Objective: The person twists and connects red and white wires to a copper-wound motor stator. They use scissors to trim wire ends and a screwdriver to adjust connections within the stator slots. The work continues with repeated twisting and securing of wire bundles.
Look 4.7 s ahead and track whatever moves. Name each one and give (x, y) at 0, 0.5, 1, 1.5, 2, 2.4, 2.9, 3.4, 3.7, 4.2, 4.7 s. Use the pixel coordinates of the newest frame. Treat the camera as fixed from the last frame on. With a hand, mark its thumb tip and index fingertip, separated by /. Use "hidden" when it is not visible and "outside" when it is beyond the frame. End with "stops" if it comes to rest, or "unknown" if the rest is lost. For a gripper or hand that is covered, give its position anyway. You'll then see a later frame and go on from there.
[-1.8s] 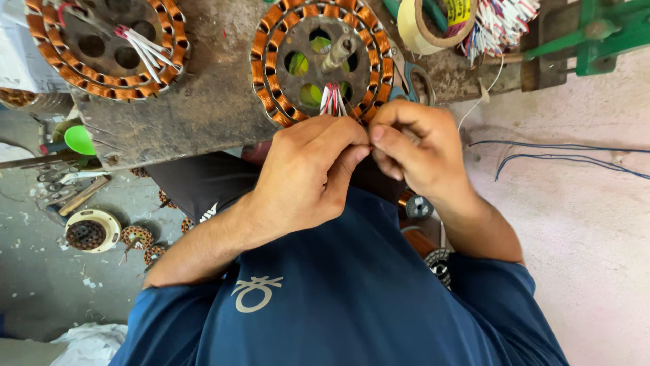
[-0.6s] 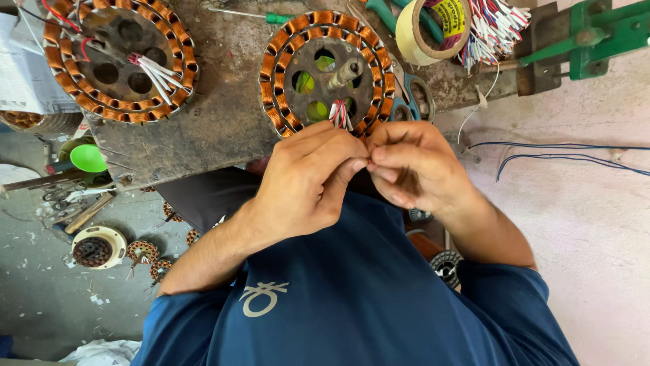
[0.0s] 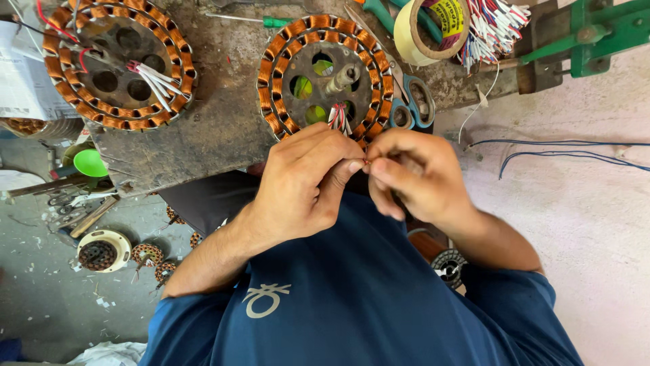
copper-wound motor stator: (325, 81) (325, 81) (325, 81) (325, 81) (325, 81) (325, 81) (325, 81) (325, 81) (325, 81) (325, 81) (340, 91)
red and black lead wires with white sleeves: (339, 120) (336, 119) (338, 122) (342, 118) (343, 117) (383, 133) (386, 123) (353, 134) (350, 132) (354, 129) (364, 123)
left hand: (362, 162)/(358, 159) (360, 162)/(357, 159) (363, 156)/(356, 150) (360, 144)/(355, 142) (375, 152)/(377, 139) (375, 144)/(379, 136) (369, 141)/(364, 123) (347, 6)/(347, 47) outside outside outside
right hand: (378, 166)/(376, 166) (375, 150)/(377, 147) (382, 141)/(384, 142) (388, 140)/(377, 137) (389, 128)/(383, 125) (393, 144)/(391, 126) (389, 133)/(385, 126) (399, 121)/(422, 76) (384, 118)/(377, 100) (368, 116)/(361, 100) (372, 113)/(379, 96)

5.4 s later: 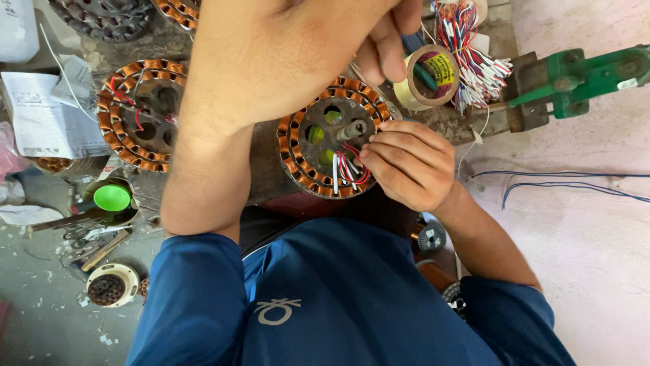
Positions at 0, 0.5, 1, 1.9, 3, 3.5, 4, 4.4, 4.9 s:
copper-wound motor stator: (334, 137) (334, 133) (337, 135) (344, 139) (364, 135) (368, 138) (349, 131) (326, 126) (310, 128)
red and black lead wires with white sleeves: (350, 169) (351, 152) (353, 163) (350, 166) (353, 163) (353, 162) (349, 153) (337, 147) (328, 148)
long thin copper wire: hidden hidden (370, 227) (372, 212) hidden (430, 82) (573, 145) (550, 124) (579, 132)
left hand: outside/(401, 24) (374, 177)/(325, 165) (325, 174)/(343, 163) (327, 170)/(328, 159) (391, 118)/(400, 113) (449, 20)/(464, 21) outside/(412, 1) outside outside
right hand: (363, 155)/(365, 151) (366, 159)/(366, 155) (358, 149)/(363, 146) (354, 156)/(369, 153) (372, 158)/(370, 150) (374, 164)/(365, 145) (373, 150)/(368, 130) (365, 146)/(358, 122) (355, 136)/(351, 120)

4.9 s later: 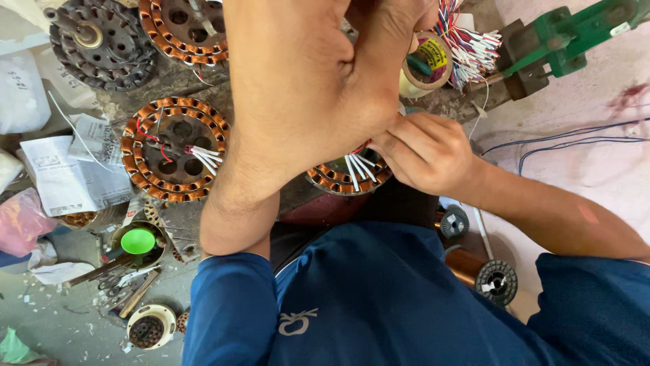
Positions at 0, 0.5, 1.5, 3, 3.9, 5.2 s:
copper-wound motor stator: (345, 147) (345, 160) (326, 151) (359, 122) (362, 121) (363, 132)
red and black lead wires with white sleeves: (357, 163) (358, 173) (334, 161) (373, 143) hidden (377, 152)
long thin copper wire: (625, 102) (587, 155) hidden (412, 181) (438, 163) (405, 256)
right hand: (380, 146)/(375, 132) (374, 155)/(374, 145) (359, 159)/(347, 144) (378, 144)/(372, 125) (383, 154)/(383, 140) (371, 150)/(378, 135)

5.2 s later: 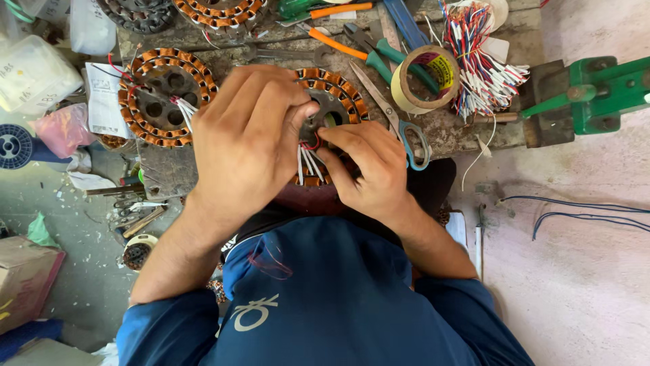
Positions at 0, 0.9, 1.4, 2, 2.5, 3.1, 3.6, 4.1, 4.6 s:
copper-wound motor stator: (315, 126) (284, 116) (293, 116) (280, 142) (314, 132) (305, 116) (310, 110) stops
red and black lead wires with white sleeves: (310, 150) (287, 155) (268, 127) (255, 160) (289, 154) (317, 149) stops
long thin copper wire: (270, 260) (240, 222) hidden hidden (227, 232) (290, 213) (303, 184) (327, 187) (326, 195)
left hand: (312, 106)/(302, 102) (302, 127)/(291, 101) (251, 94)/(264, 77) (221, 121)/(241, 100) (317, 143)/(313, 115) (310, 125)/(294, 102) (313, 121)/(310, 109) (322, 124)/(329, 110) (316, 146)/(325, 134)
right hand: (321, 148)/(326, 134) (333, 123)/(331, 95) (350, 177)/(396, 100) (330, 235)/(374, 141) (357, 145)/(357, 79) (400, 121)/(408, 103) (407, 133)/(414, 124) (390, 125)/(394, 114) (338, 140)/(356, 118)

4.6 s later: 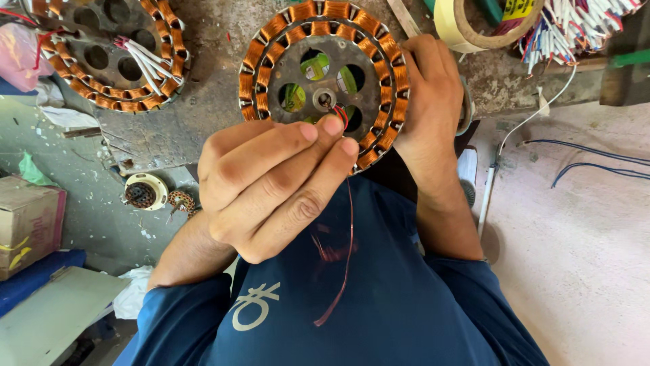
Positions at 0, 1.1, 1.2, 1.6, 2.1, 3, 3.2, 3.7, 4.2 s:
copper-wound motor stator: (324, 88) (326, 110) (326, 111) (325, 116) (322, 114) (325, 116) (329, 116) stops
green-handled screwdriver: hidden (417, 140) (402, 133) (385, 150) (375, 130) (394, 105) (405, 89) (400, 112) (416, 99)
long thin copper wire: (351, 234) hidden hidden hidden hidden hidden (266, 180) (265, 185) (240, 234)
left hand: (336, 144)/(351, 137) (315, 119)/(306, 88) (308, 110)/(306, 86) (311, 104)/(302, 88) (314, 100)/(301, 91) (319, 96)/(298, 89) (322, 95)/(302, 90) (328, 101)/(309, 91) (342, 123)/(336, 125)
right hand: (361, 94)/(389, 60) (443, 158)/(494, 144) (421, 159)/(469, 146) (395, 179)/(435, 171) (382, 164)/(418, 156) (420, 134)/(442, 107) (435, 110)/(462, 72) (424, 140)/(450, 117) (442, 127)/(462, 101)

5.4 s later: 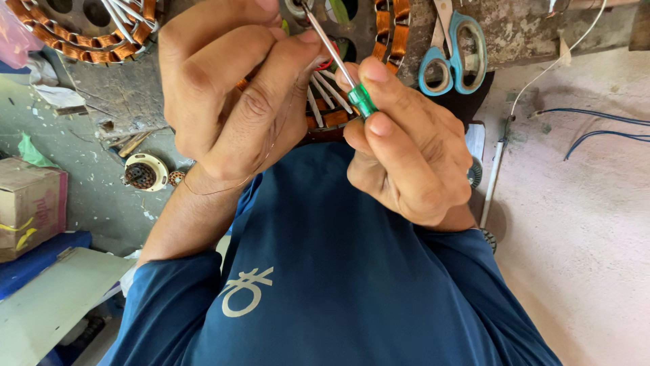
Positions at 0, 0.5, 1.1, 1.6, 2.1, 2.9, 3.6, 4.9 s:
copper-wound motor stator: (317, 41) (318, 39) (322, 39) (322, 40) (327, 29) (330, 44) (360, 75) (355, 57)
green-handled screwdriver: (355, 91) (370, 90) (353, 86) (417, 116) hidden hidden hidden outside
red and black lead wires with white sleeves: (325, 66) (325, 66) (325, 66) (325, 66) (325, 66) (330, 73) (342, 64) (338, 61)
long thin copper wire: (229, 187) (215, 187) (224, 185) (232, 180) (213, 190) (179, 208) (228, 206) (183, 250)
left hand: (339, 43)/(317, 33) (331, 49)/(316, 31) (328, 53)/(320, 35) (338, 52)/(324, 50) (341, 58)/(347, 38) (303, 68)/(327, 29) (341, 67)/(374, 43) (341, 28)/(326, 18)
right hand: (345, 120)/(377, 111) (368, 129)/(400, 112) (347, 108)/(371, 100) (426, 128)/(456, 103) outside (315, 92)/(363, 82) (322, 67)/(361, 78) (343, 80)/(369, 49)

